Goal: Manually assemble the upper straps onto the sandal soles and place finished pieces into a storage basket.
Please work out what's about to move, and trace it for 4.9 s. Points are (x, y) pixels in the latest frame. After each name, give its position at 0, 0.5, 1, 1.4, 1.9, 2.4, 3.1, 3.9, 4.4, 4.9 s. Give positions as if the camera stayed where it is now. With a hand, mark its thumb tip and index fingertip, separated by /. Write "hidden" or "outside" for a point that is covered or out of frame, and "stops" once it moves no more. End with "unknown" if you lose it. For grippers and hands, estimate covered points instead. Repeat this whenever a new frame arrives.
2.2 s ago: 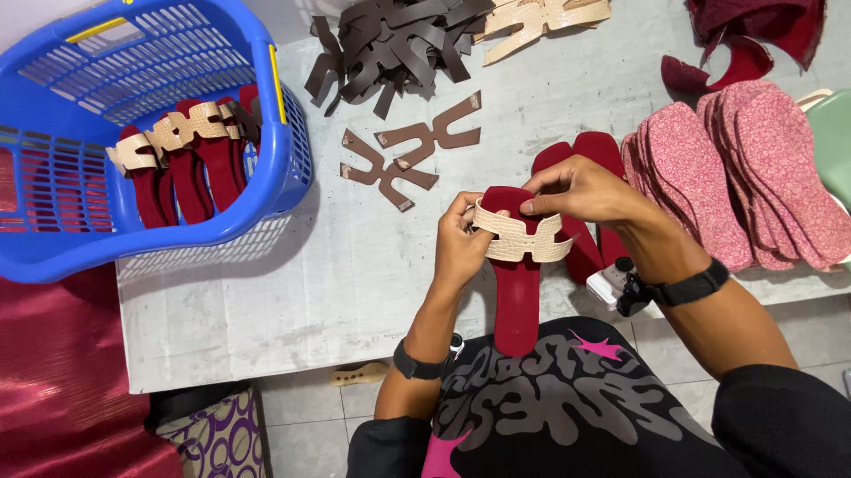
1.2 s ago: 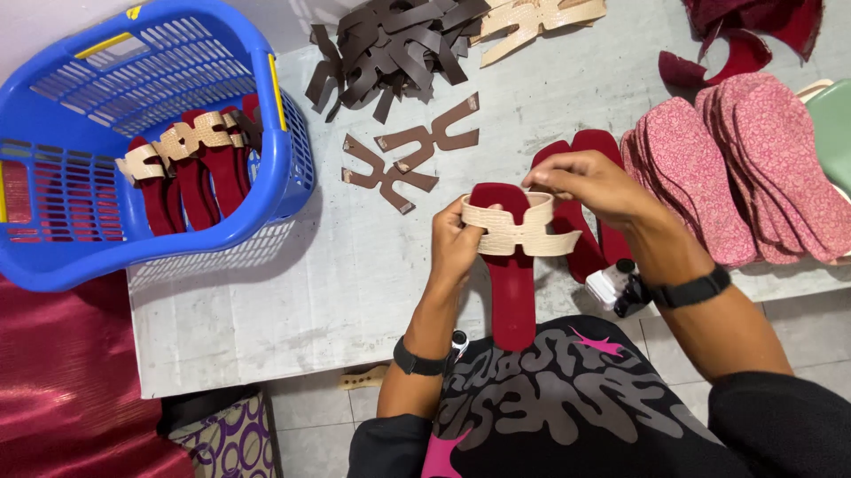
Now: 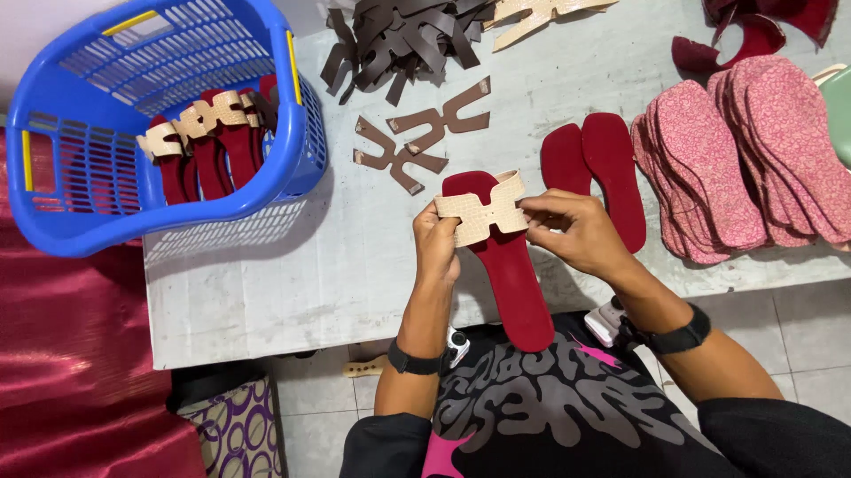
red sandal sole: (505, 262) (506, 275) (508, 272) (512, 264) (511, 242) (512, 231) (496, 218) (504, 224) (510, 224) (511, 221)
beige H-shaped sandal strap: (485, 212) (488, 224) (489, 228) (495, 228) (496, 212) (498, 206) (489, 187) (498, 193) (503, 193) (505, 193)
left hand: (463, 209)/(466, 196) (464, 220)/(467, 204) (467, 215)/(467, 207) (473, 215)/(473, 206) (472, 197)/(471, 189) (479, 191)/(475, 180) (471, 171)/(470, 164) (481, 187)/(485, 171) (485, 189)/(489, 175) (491, 172)/(484, 162)
right hand: (526, 229)/(519, 207) (529, 244)/(518, 217) (532, 246)/(518, 219) (521, 238)/(510, 223) (515, 219)/(505, 207) (513, 208)/(505, 197) (502, 203)/(494, 190) (513, 210)/(504, 199) (516, 208)/(506, 195) (517, 204)/(509, 195)

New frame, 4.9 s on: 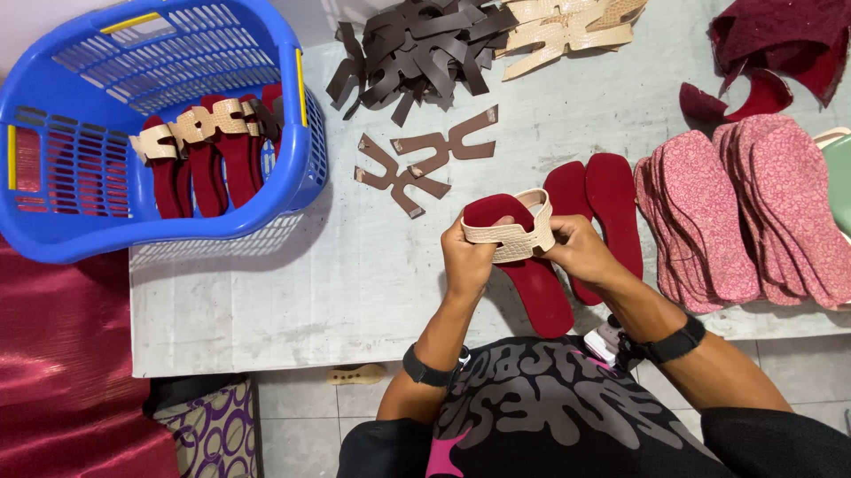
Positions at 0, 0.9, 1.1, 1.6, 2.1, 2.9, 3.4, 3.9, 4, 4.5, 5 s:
red sandal sole: (524, 267) (521, 261) (525, 253) (527, 242) (521, 248) (502, 246) (498, 242) (505, 233) (506, 235) (508, 238) (526, 240)
beige H-shaped sandal strap: (519, 238) (514, 233) (521, 220) (526, 199) (517, 205) (498, 212) (498, 211) (508, 202) (507, 203) (508, 207) (525, 214)
left hand: (508, 220)/(501, 208) (493, 221)/(493, 206) (475, 219)/(486, 209) (485, 241)/(470, 207) (488, 235)/(474, 212) (478, 219)/(484, 210) (479, 218)/(466, 201) (485, 214)/(483, 206) (485, 214)/(487, 210) (488, 217)/(484, 207) (504, 231)/(494, 209)
right hand: (529, 247)/(521, 236) (527, 235)/(518, 226) (533, 228)/(523, 217) (539, 218)/(530, 204) (529, 221)/(522, 210) (505, 221)/(502, 212) (505, 222)/(502, 211) (513, 216)/(509, 205) (514, 216)/(510, 204) (516, 217)/(513, 204) (534, 216)/(526, 207)

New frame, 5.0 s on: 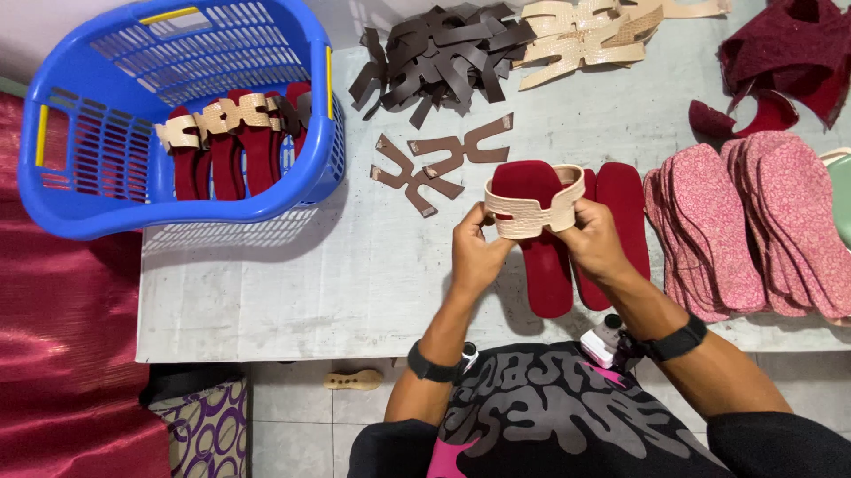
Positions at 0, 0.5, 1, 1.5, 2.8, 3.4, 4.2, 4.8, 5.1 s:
red sandal sole: (539, 240) (595, 290) (600, 307) (598, 313) (526, 286) (442, 247) (280, 200) (104, 106) (127, 110)
beige H-shaped sandal strap: (539, 215) (571, 281) (563, 292) (567, 299) (499, 267) (431, 204) (265, 159) (48, 60) (71, 55)
left hand: (518, 230)/(509, 209) (542, 276)/(541, 252) (544, 282)/(542, 272) (549, 291)/(552, 263) (473, 262)/(477, 254) (424, 244)/(421, 222) (231, 200)/(227, 162) (49, 182)/(44, 147) (74, 213)/(74, 198)
right hand: (548, 218)/(540, 209) (576, 277)/(559, 262) (582, 292)/(573, 285) (581, 297)/(577, 292) (516, 266)/(507, 262) (441, 222)/(438, 219) (278, 179)/(272, 158) (62, 67)/(62, 51) (91, 67)/(88, 49)

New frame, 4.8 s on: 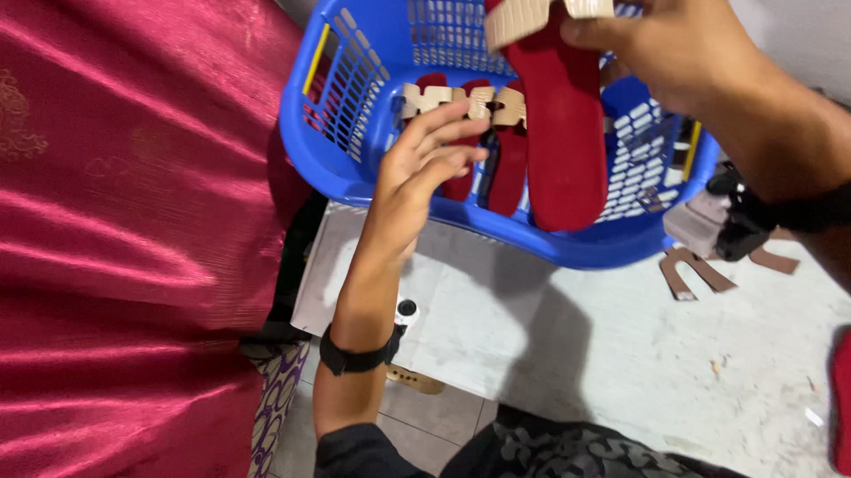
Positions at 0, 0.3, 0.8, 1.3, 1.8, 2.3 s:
red sandal sole: (558, 93) (449, 65) (391, 114) (391, 120) (395, 128) (393, 119)
beige H-shaped sandal strap: (548, 11) outside (390, 66) (390, 75) (392, 79) (395, 80)
left hand: (457, 158)/(466, 109) (372, 170)/(375, 149) (358, 175)/(354, 156) (362, 170)/(360, 154) (365, 177)/(362, 161) (365, 177)/(360, 163)
right hand: (571, 31)/(566, 7) (456, 5)/outside (397, 94)/(403, 66) (400, 102)/(409, 80) (395, 105)/(413, 85) (411, 98)/(417, 92)

